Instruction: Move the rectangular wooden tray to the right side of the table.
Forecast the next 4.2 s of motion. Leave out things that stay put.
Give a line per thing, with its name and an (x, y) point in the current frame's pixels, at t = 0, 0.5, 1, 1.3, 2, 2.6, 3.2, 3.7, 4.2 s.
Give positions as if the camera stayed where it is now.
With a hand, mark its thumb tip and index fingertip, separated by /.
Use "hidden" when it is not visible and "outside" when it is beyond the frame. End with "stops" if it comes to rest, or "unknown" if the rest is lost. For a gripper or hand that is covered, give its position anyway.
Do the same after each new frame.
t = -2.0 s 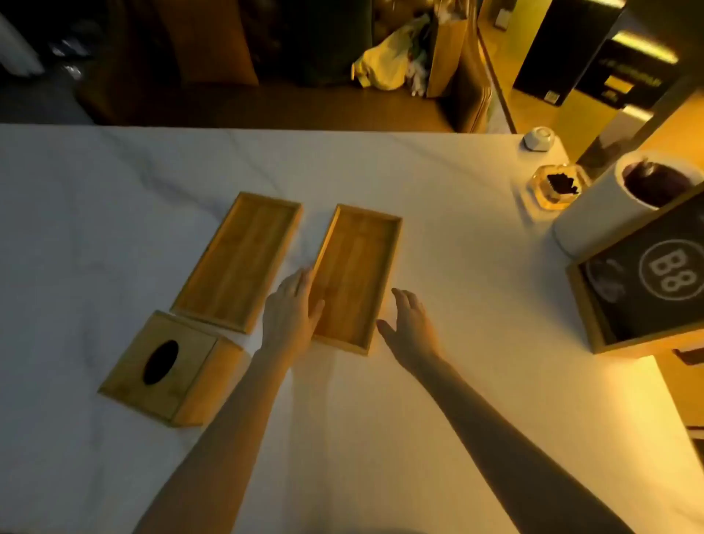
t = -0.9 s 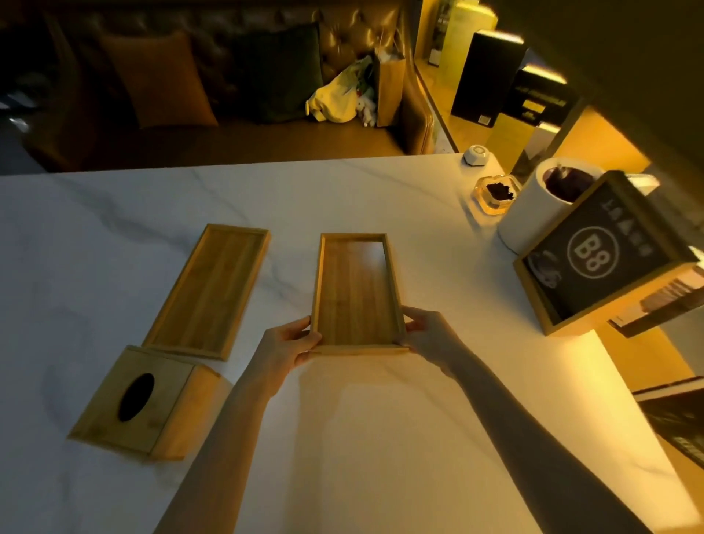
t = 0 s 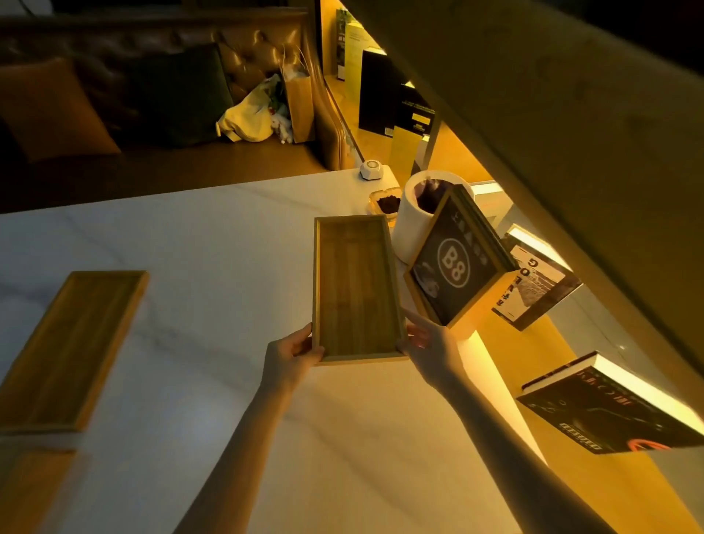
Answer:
rectangular wooden tray: (356, 286) (367, 286) (366, 288) (367, 289) (368, 290) (372, 290) (374, 291) stops
left hand: (324, 344)/(321, 323) (337, 334)/(337, 315) (339, 334)/(333, 317) (342, 341)/(333, 324) (349, 365)/(343, 336) (360, 364)/(351, 334) (368, 367)/(360, 338) (371, 367)/(361, 339) (275, 354)/(272, 345)
right hand: (397, 334)/(395, 305) (406, 330)/(404, 311) (408, 329)/(408, 314) (410, 334)/(410, 324) (394, 383)/(400, 346) (404, 370)/(409, 342) (405, 383)/(418, 354) (404, 365)/(417, 336) (310, 332)/(320, 340)

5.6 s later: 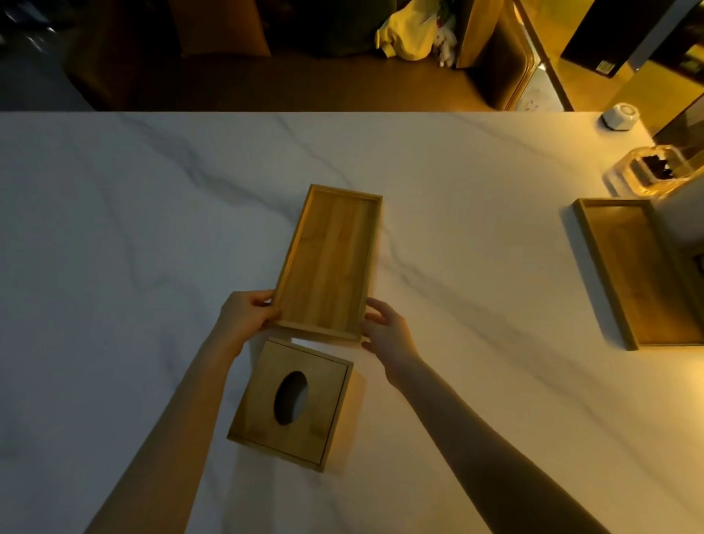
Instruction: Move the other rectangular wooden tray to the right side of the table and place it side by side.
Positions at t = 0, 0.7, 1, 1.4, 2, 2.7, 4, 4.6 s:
rectangular wooden tray: (330, 260) (421, 249) (502, 243) (565, 257) (555, 263) (547, 270) (576, 273) (581, 273)
left hand: (279, 310)/(278, 291) (382, 305)/(381, 284) (474, 308)/(476, 285) (550, 314)/(552, 307) (541, 315)/(543, 300) (525, 323)/(512, 308) (587, 367)/(545, 327) (584, 369)/(556, 329)
right hand: (355, 316)/(362, 296) (482, 330)/(479, 301) (579, 331)/(570, 299) (652, 337)/(638, 309) (628, 330)/(614, 309) (617, 330)/(606, 311) (607, 373)/(612, 332) (615, 378)/(621, 335)

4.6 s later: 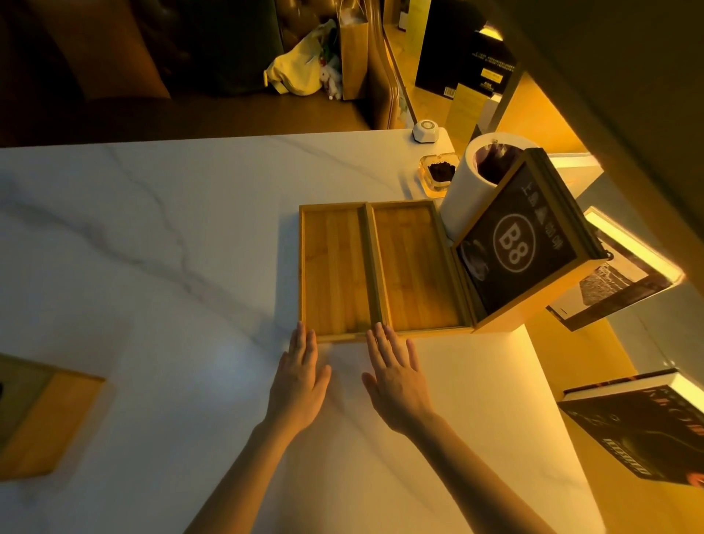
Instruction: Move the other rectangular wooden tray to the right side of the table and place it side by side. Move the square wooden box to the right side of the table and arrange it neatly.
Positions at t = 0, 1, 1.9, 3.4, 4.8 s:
square wooden tissue box: (39, 416) (39, 416) (39, 416) (214, 354) (432, 395)
left hand: (332, 360)/(311, 324) (326, 364)/(312, 325) (45, 354)/(64, 342) (128, 385)/(121, 378) (408, 421)/(371, 396)
right hand: (359, 366)/(368, 324) (361, 363)/(368, 326) (150, 314)/(163, 318) (215, 365)/(239, 333) (497, 406)/(507, 380)

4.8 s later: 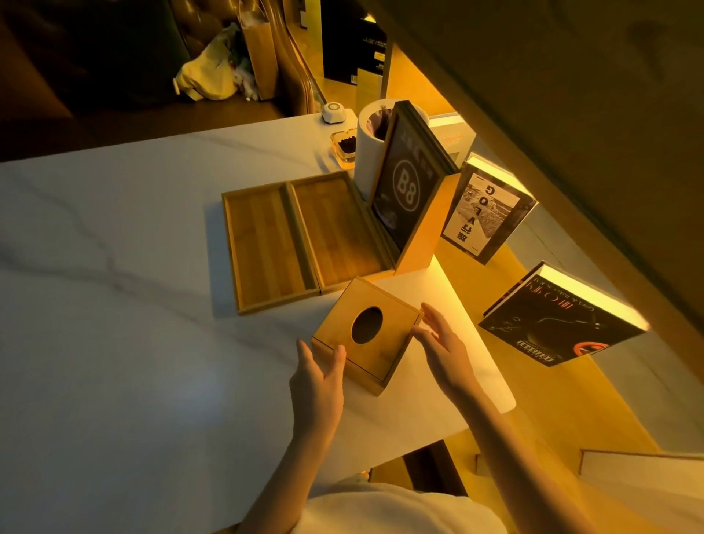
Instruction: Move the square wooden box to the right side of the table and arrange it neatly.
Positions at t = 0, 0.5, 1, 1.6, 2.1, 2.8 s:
square wooden tissue box: (366, 333) (371, 329) (373, 327) (393, 313) (424, 294) (436, 284)
left hand: (337, 346)/(306, 337) (340, 328)/(317, 311) (348, 324)/(322, 285) (378, 333)/(357, 289) (412, 308)/(393, 266) (430, 301)/(407, 262)
right hand: (406, 314)/(417, 298) (410, 333)/(420, 320) (399, 347)/(421, 317) (387, 340)/(415, 304) (425, 314)/(448, 282) (440, 305)/(461, 272)

